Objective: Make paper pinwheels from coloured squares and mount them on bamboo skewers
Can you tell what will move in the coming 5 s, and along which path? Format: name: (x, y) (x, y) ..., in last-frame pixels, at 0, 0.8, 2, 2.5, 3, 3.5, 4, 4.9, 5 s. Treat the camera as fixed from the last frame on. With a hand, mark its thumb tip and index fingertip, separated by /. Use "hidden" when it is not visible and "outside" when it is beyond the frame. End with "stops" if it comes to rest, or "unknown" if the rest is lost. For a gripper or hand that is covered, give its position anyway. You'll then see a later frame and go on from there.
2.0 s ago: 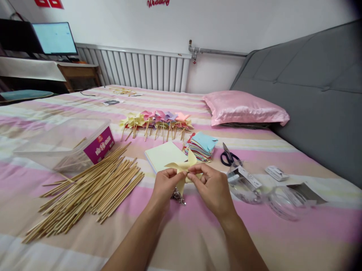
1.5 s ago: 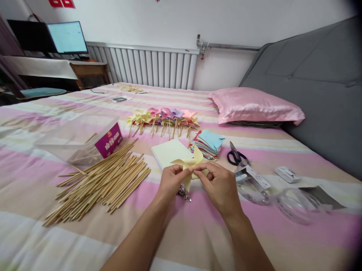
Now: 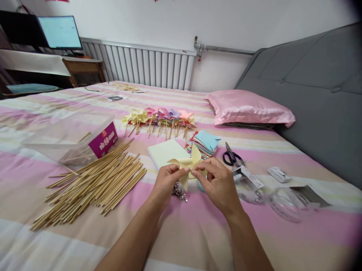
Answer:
left hand: (191, 167)/(185, 177) (191, 170)/(186, 178) (195, 172)/(186, 180) (194, 172)/(185, 176) (194, 171)/(185, 173) (194, 172)/(186, 170) (194, 172)/(188, 169) (193, 171)/(190, 166) (193, 171)/(190, 167)

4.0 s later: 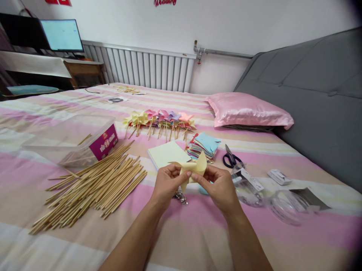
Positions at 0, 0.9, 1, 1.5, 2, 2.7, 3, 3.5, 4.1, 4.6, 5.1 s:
right hand: (191, 174)/(190, 172) (192, 175)/(190, 176) (192, 175)/(190, 177) (191, 175)/(195, 165) (190, 174)/(205, 180) (193, 173)/(190, 168) (193, 173)/(189, 169) (193, 171)/(190, 170) (193, 173)/(188, 173) (191, 173)/(189, 173) (191, 171)/(200, 162)

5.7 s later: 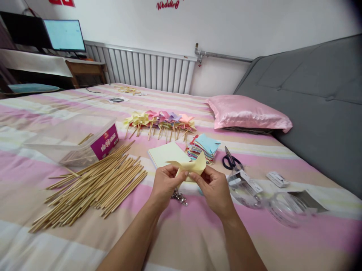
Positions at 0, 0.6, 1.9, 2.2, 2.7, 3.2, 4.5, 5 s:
right hand: (191, 173)/(189, 170) (191, 173)/(189, 170) (192, 172)/(192, 173) (192, 171)/(192, 174) (192, 171)/(191, 174) (193, 171)/(191, 172) (192, 174)/(192, 177) (192, 175)/(190, 177)

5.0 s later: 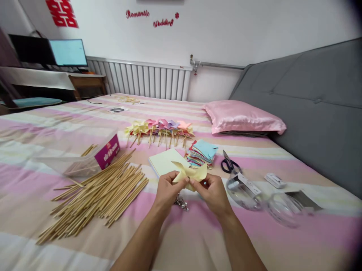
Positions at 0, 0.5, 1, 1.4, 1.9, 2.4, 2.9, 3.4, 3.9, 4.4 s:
yellow paper pinwheel: (189, 175) (192, 173) (193, 174) (197, 172) (191, 175) (193, 176) (198, 176) (197, 175) (198, 176) (215, 192)
bamboo skewer: hidden hidden hidden hidden hidden hidden hidden hidden (158, 167) (201, 180)
left hand: (192, 179)/(190, 180) (194, 180)/(191, 180) (195, 179)/(192, 180) (191, 177)/(189, 167) (185, 176)/(187, 172) (187, 180)/(188, 172) (132, 172)/(132, 170) (124, 182)/(123, 183) (157, 171)/(156, 172) (198, 182)/(197, 186)
right hand: (191, 180)/(190, 183) (193, 178)/(190, 174) (194, 175)/(190, 174) (197, 171)/(195, 167) (189, 176)/(186, 173) (190, 176)/(189, 173) (196, 176)/(196, 172) (195, 177)/(194, 172) (196, 176)/(193, 170) (221, 183)/(216, 185)

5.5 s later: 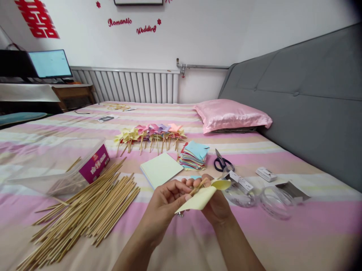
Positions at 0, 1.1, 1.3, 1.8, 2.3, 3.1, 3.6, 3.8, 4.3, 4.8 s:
yellow paper pinwheel: (204, 196) (205, 200) (206, 201) (206, 200) (198, 178) (192, 164) (193, 166) (193, 164) (187, 160) (193, 165)
bamboo skewer: (192, 193) (192, 195) (192, 196) (194, 198) (189, 190) (183, 181) (183, 181) (183, 181) (180, 178) (182, 181)
left hand: (193, 193)/(192, 195) (195, 197)/(193, 198) (196, 199)/(193, 198) (197, 200)/(196, 199) (191, 192)/(191, 190) (184, 186)/(185, 191) (184, 188)/(185, 192) (184, 186)/(185, 191) (183, 183)/(184, 187) (183, 186)/(185, 191)
right hand: (203, 186)/(206, 189) (204, 187)/(207, 191) (204, 187)/(206, 191) (207, 188)/(207, 190) (200, 177)/(198, 176) (216, 161)/(210, 155) (211, 164)/(209, 160) (207, 166)/(206, 164) (190, 173)/(190, 175) (206, 175)/(206, 158)

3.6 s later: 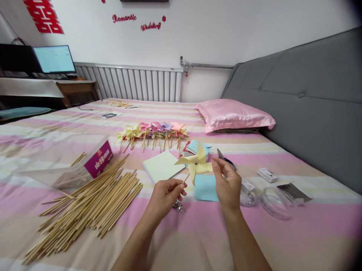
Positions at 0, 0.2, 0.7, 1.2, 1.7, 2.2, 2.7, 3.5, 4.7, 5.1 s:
yellow paper pinwheel: (196, 163) (196, 162) (190, 157) (196, 163) (192, 159) (201, 165) (201, 165) (193, 154) (195, 155) (198, 159)
left hand: (187, 184)/(188, 188) (187, 183)/(188, 187) (186, 180)/(187, 184) (186, 183)/(187, 188) (185, 181)/(186, 185) (190, 187)/(189, 195) (192, 188)/(190, 198) (182, 181)/(183, 184) (182, 181)/(184, 184) (182, 182)/(185, 187)
right hand: (214, 162)/(212, 158) (210, 164)/(209, 163) (194, 170)/(193, 172) (209, 173)/(208, 156) (202, 173)/(196, 160) (202, 166)/(201, 162) (202, 166)/(201, 163) (208, 163)/(200, 160) (204, 165)/(194, 168) (218, 161)/(220, 150)

